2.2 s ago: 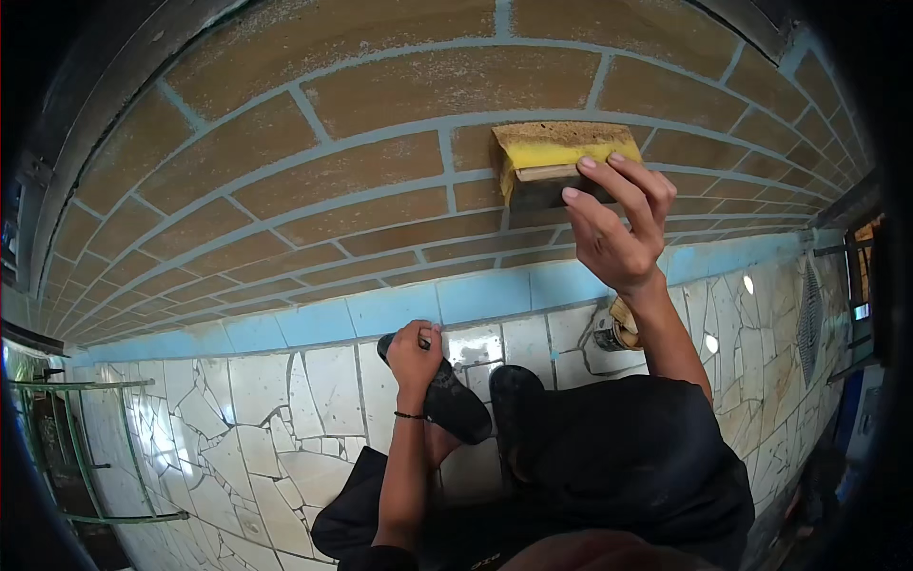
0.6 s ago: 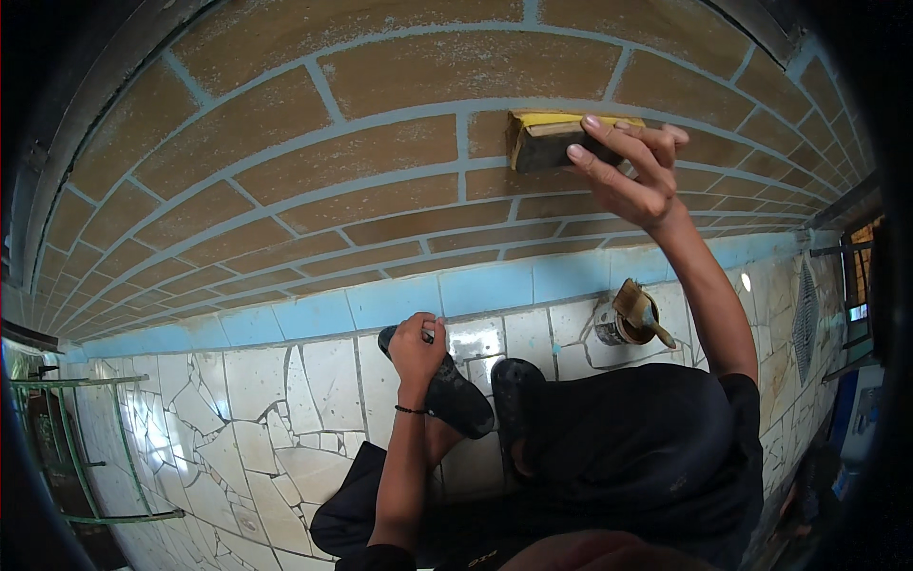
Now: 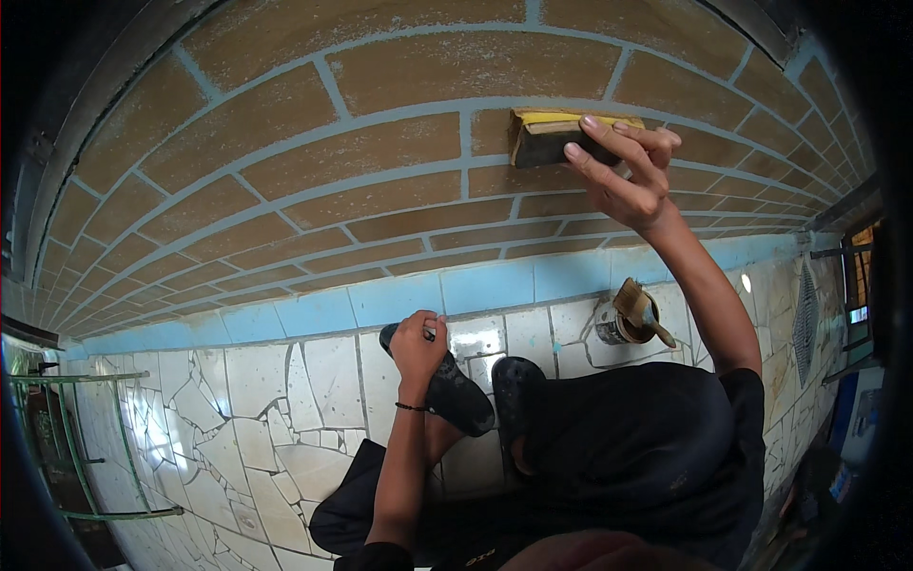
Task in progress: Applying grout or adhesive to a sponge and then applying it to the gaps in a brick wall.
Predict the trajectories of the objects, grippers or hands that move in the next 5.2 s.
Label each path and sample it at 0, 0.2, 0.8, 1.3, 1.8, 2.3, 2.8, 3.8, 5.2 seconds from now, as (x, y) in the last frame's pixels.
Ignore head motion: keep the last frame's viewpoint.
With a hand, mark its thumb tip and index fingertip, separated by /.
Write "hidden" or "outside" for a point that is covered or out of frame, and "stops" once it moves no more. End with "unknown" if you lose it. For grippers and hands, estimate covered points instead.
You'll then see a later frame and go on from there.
yellow sponge with dark backing block: (568, 138) (567, 139) (567, 139) (563, 140) (565, 136) (573, 155) (600, 162) (600, 150) (595, 138)
right hand: (576, 162)/(569, 151) (575, 163)/(566, 152) (579, 157)/(562, 154) (570, 157)/(557, 149) (577, 157)/(565, 143) (589, 197)/(580, 192) (619, 199)/(602, 194) (625, 184)/(606, 176) (608, 155)/(599, 148)

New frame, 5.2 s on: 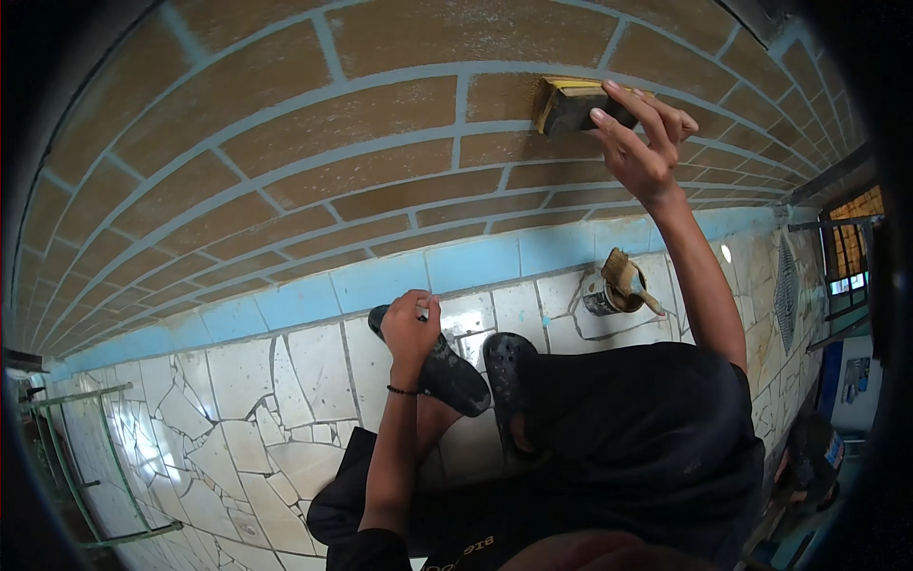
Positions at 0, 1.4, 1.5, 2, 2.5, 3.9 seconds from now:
yellow sponge with dark backing block: (585, 107) (542, 112) (545, 111) (538, 116) (540, 115) (526, 101)
right hand: (597, 124)/(591, 116) (557, 148)/(550, 145) (560, 147)/(549, 141) (555, 152)/(544, 144) (558, 148)/(546, 145) (530, 120)/(519, 110)

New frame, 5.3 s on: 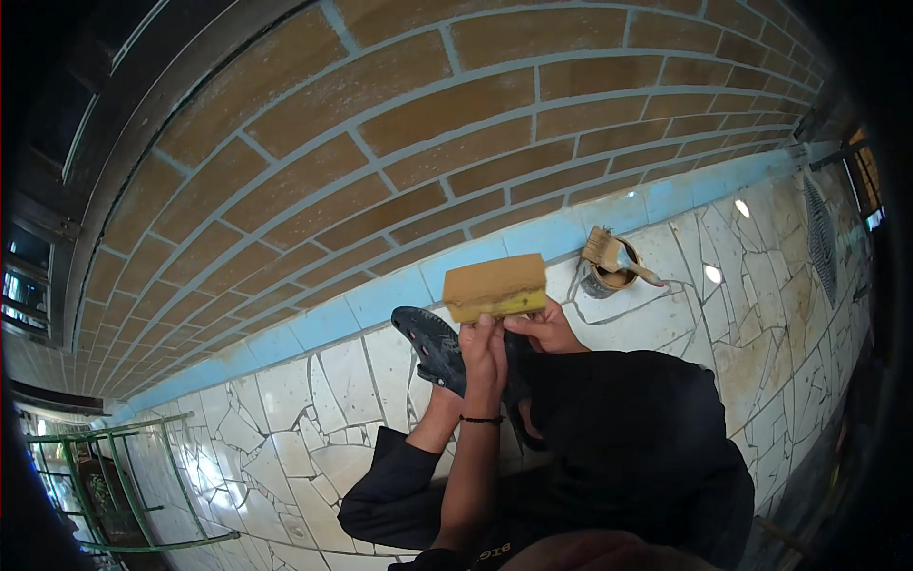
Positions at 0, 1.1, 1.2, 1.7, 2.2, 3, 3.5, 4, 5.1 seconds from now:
yellow sponge with dark backing block: (495, 288) (548, 296) (554, 299) (555, 312) (549, 313) (548, 303) (543, 301) (553, 303) (552, 304)
wooden-handled paintbrush: (621, 257) (621, 257) (621, 255) (632, 262) (626, 255) (640, 264) (640, 263) (656, 259) (585, 243)
left hand: (479, 315)/(480, 293) (520, 293)/(535, 280) (525, 296)/(537, 281) (530, 307)/(538, 289) (523, 308)/(533, 291) (522, 298)/(536, 286) (516, 294)/(536, 284) (526, 295)/(545, 288) (524, 295)/(547, 291)
right hand: (506, 324)/(502, 291) (661, 277)/(653, 285) (659, 272)/(655, 277) (656, 253)/(666, 256) (640, 236)/(653, 239) (683, 268)/(674, 264) (678, 270)/(668, 271) (679, 272)/(668, 272) (616, 209)/(615, 210)

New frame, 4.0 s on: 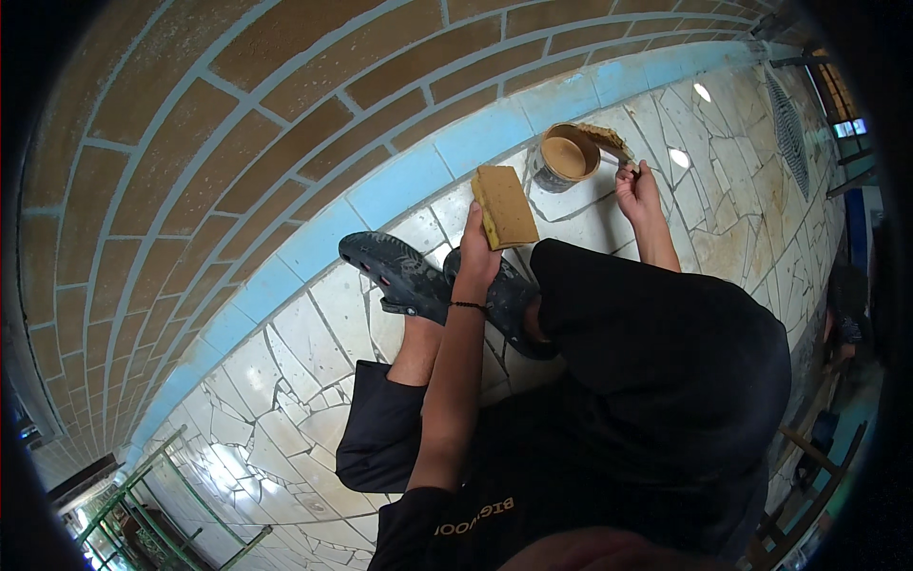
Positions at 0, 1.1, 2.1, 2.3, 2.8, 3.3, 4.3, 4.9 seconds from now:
yellow sponge with dark backing block: (505, 206) (504, 207) (469, 184) (483, 190) (485, 197) (494, 205) (504, 203) (499, 216)
wooden-handled paintbrush: (613, 146) (532, 133) (487, 190) (491, 152) (489, 158) (503, 137) (519, 134) (523, 140)
left hand: (473, 203)/(493, 191) (470, 204)/(496, 194) (441, 186)/(465, 172) (451, 186)/(477, 177) (453, 188)/(477, 179) (465, 191)/(492, 187) (470, 190)/(495, 187) (470, 195)/(494, 194)
right hand: (640, 158)/(628, 159) (563, 92)/(561, 93) (501, 155)/(494, 143) (504, 112)/(496, 104) (498, 125)/(491, 113) (511, 130)/(506, 112) (533, 89)/(523, 79) (550, 95)/(541, 85)

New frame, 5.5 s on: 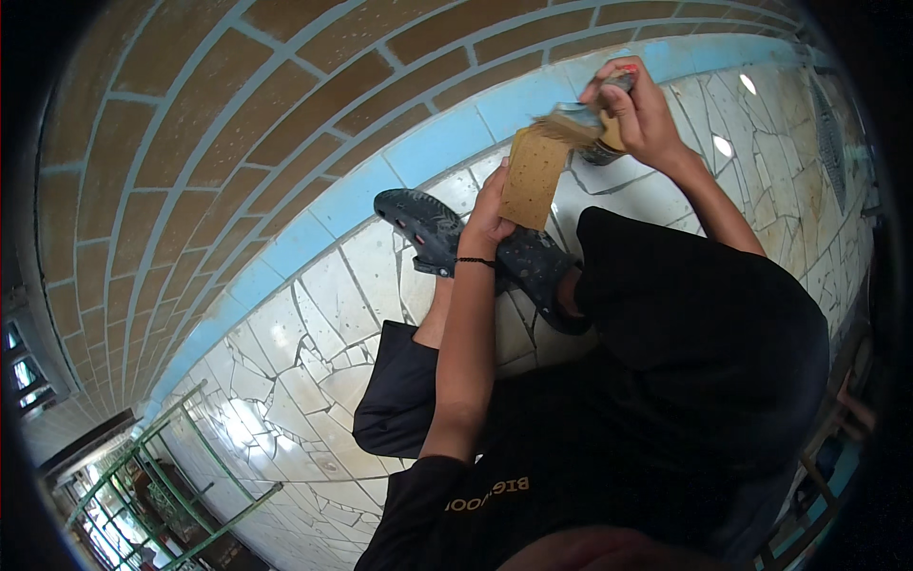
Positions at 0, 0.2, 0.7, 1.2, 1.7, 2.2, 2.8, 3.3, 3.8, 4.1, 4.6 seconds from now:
yellow sponge with dark backing block: (534, 178) (515, 168) (526, 158) (522, 160) (524, 163) (504, 161) (454, 167) (204, 124) hidden (48, 259) (106, 161)
wooden-handled paintbrush: (581, 118) (586, 102) (543, 176) (527, 199) (548, 176) (636, 123) (626, 129) stops
left hand: (499, 159)/(528, 158) (494, 158)/(524, 152) (494, 153)/(521, 145) (494, 155)/(520, 148) (496, 156)/(522, 149) (482, 160)/(503, 149) (434, 176)/(459, 149) (150, 236)/(166, 137) unknown
right hand: (605, 86)/(597, 73) (608, 91)/(605, 72) (559, 151)/(552, 135) (544, 194)/(537, 176) (570, 169)/(563, 153) (677, 150)/(664, 145) (705, 148)/(705, 147) (686, 133)/(695, 129) (739, 159)/(742, 148) (694, 133)/(718, 125) (433, 89)/(445, 80)

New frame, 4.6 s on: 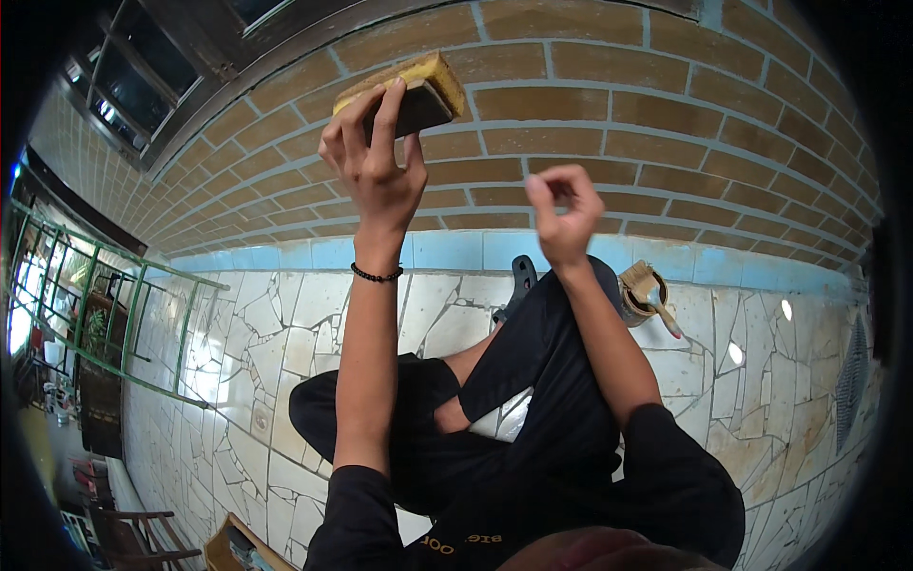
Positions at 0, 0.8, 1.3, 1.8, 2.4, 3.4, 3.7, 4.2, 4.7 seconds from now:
yellow sponge with dark backing block: (402, 97) (481, 85) (477, 81) (480, 77) (478, 77) (478, 73) stops
left hand: (408, 134)/(404, 83) (491, 117)/(506, 81) (482, 119)/(479, 73) (484, 115)/(480, 70) (485, 114)/(479, 66) (484, 111)/(481, 59) (483, 101)/(479, 78) (477, 94)/(472, 77) (479, 89)/(473, 67)
right hand: (531, 182)/(540, 182) (522, 120)/(516, 71) (520, 112)/(508, 68) (515, 107)/(511, 64) (514, 106)/(511, 61) (511, 83)/(528, 68) (511, 80)/(529, 76) (507, 78)/(526, 77) (508, 69)/(519, 73)

